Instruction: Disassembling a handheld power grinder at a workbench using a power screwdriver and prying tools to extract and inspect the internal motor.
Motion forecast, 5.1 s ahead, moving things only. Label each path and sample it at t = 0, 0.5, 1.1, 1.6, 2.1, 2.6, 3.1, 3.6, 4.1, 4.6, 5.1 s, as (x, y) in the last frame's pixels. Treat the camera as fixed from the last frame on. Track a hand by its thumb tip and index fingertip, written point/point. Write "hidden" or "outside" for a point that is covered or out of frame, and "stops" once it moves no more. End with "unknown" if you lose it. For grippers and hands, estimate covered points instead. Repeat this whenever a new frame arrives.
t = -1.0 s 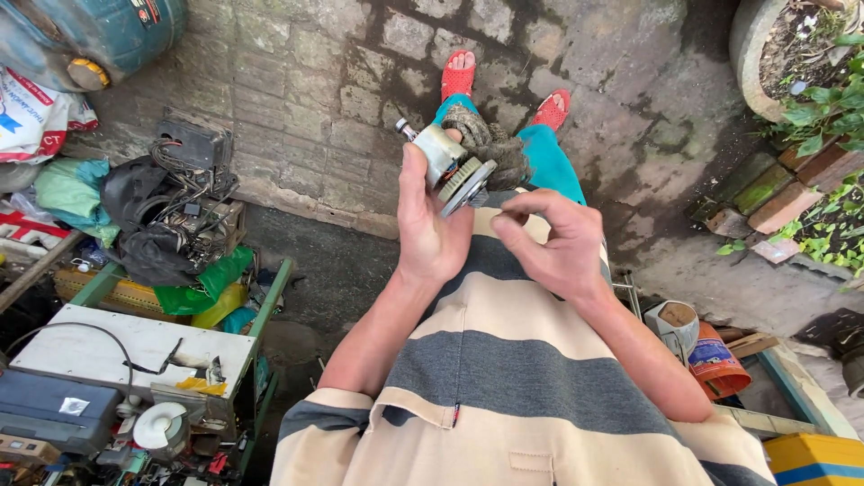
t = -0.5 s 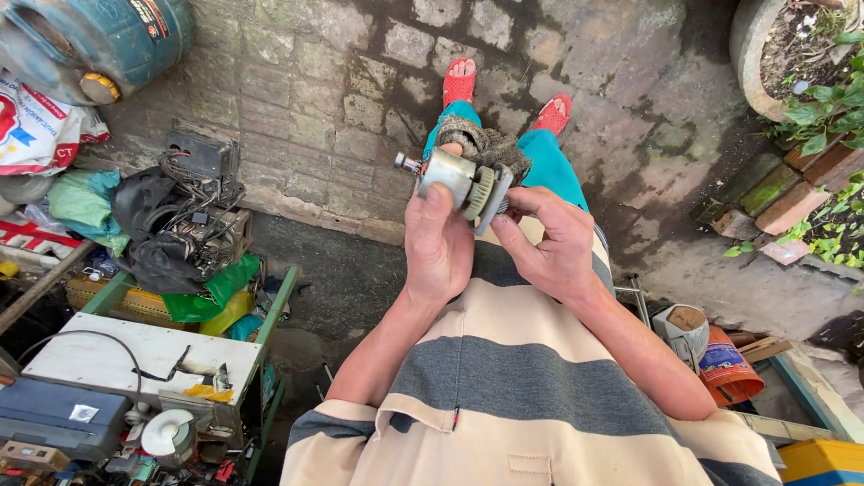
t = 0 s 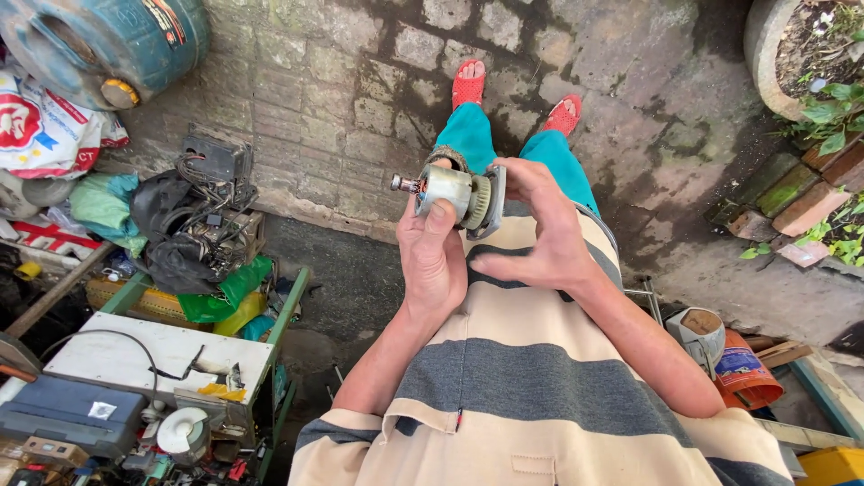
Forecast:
grinder motor with gear assembly: (455, 194) (466, 214) (437, 200) (441, 206) (444, 218) (509, 260) (565, 316) (551, 398) (488, 458) (398, 479) outside
dirty dark rag: (448, 158) (451, 202) (454, 253) (454, 266) (452, 276) (472, 292) (544, 358) (532, 461) outside outside outside
left hand: (450, 198)/(440, 160) (468, 255)/(458, 177) (446, 218)/(429, 173) (454, 229)/(434, 179) (453, 243)/(433, 188) (541, 283)/(497, 246) (596, 345)/(560, 322) (575, 439)/(534, 440) outside/(463, 473) outside outside
right hand: (473, 261)/(501, 160) (490, 262)/(503, 178) (544, 289)/(537, 205) (470, 245)/(483, 154) (468, 258)/(484, 168) (533, 258)/(510, 203) (594, 308)/(563, 273) (570, 363)/(527, 332) (503, 448)/(483, 424) (417, 464)/(398, 452) outside

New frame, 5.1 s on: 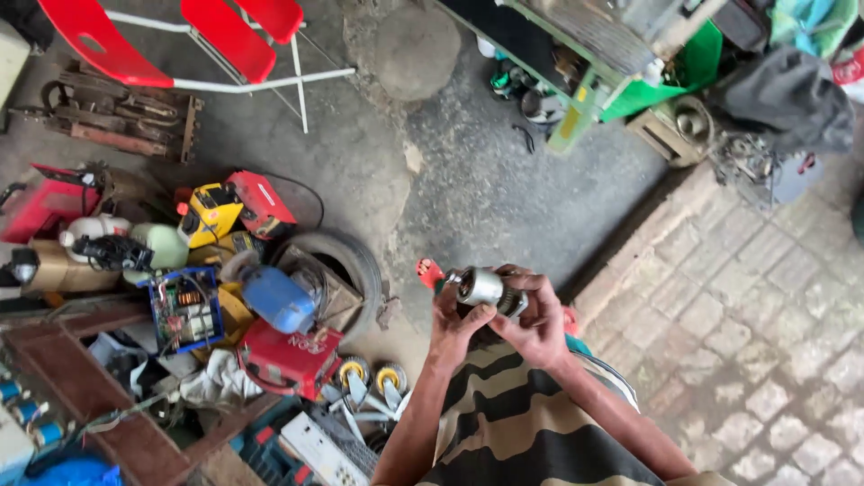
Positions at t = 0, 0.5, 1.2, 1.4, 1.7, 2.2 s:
grinder motor with gear assembly: (486, 289) (329, 109) outside outside outside outside
dirty dark rag: (475, 313) (316, 127) outside outside outside outside
left hand: (504, 304)/(498, 286) (332, 110)/(329, 116) outside outside outside outside
right hand: (481, 319)/(504, 284) (329, 128)/(352, 106) outside outside outside outside

